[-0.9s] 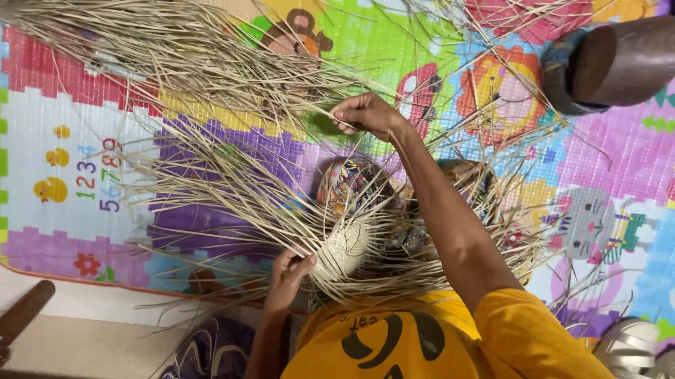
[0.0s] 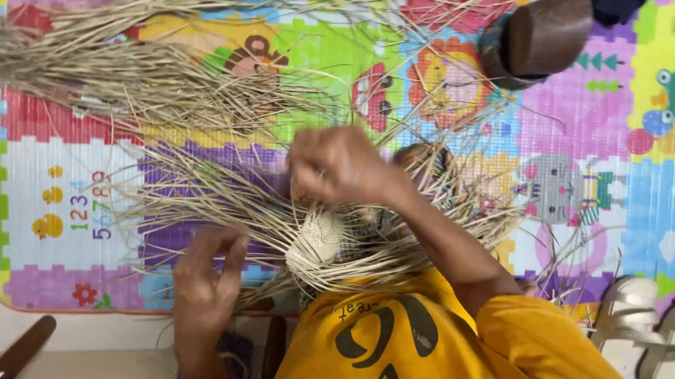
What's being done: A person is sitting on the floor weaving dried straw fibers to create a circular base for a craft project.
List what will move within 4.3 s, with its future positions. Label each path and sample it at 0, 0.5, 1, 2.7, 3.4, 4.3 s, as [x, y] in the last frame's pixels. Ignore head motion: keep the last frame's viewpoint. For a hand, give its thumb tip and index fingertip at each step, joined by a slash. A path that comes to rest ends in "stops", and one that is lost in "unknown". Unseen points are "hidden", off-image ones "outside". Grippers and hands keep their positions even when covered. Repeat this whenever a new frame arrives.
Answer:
single dried straw strand: [270, 198] [248, 212] hidden hidden [293, 178] [307, 169]
left hand: [256, 244]/[252, 236] [156, 295]/[169, 304] [26, 200]/[36, 198] unknown
right hand: [296, 160]/[294, 168] [383, 137]/[378, 147] [501, 141]/[493, 144] [459, 128]/[451, 128] [307, 198]/[302, 201] [362, 162]/[348, 148]

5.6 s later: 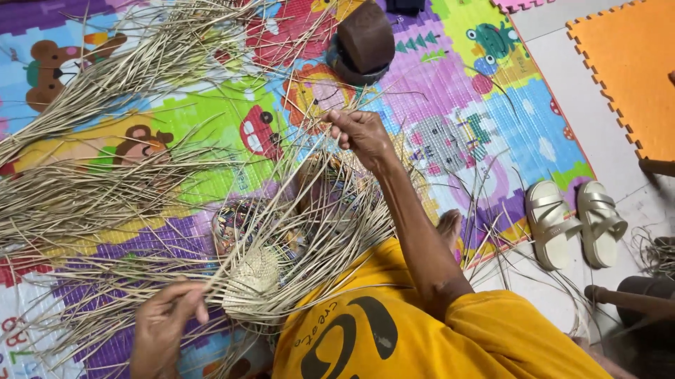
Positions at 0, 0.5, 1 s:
single dried straw strand: [270, 205] [248, 219] [228, 241]
left hand: [197, 302]/[205, 293] [156, 331]/[163, 322] [105, 359]/[109, 361]
right hand: [335, 113]/[329, 121] [357, 106]/[349, 113] [371, 103]/[364, 111]

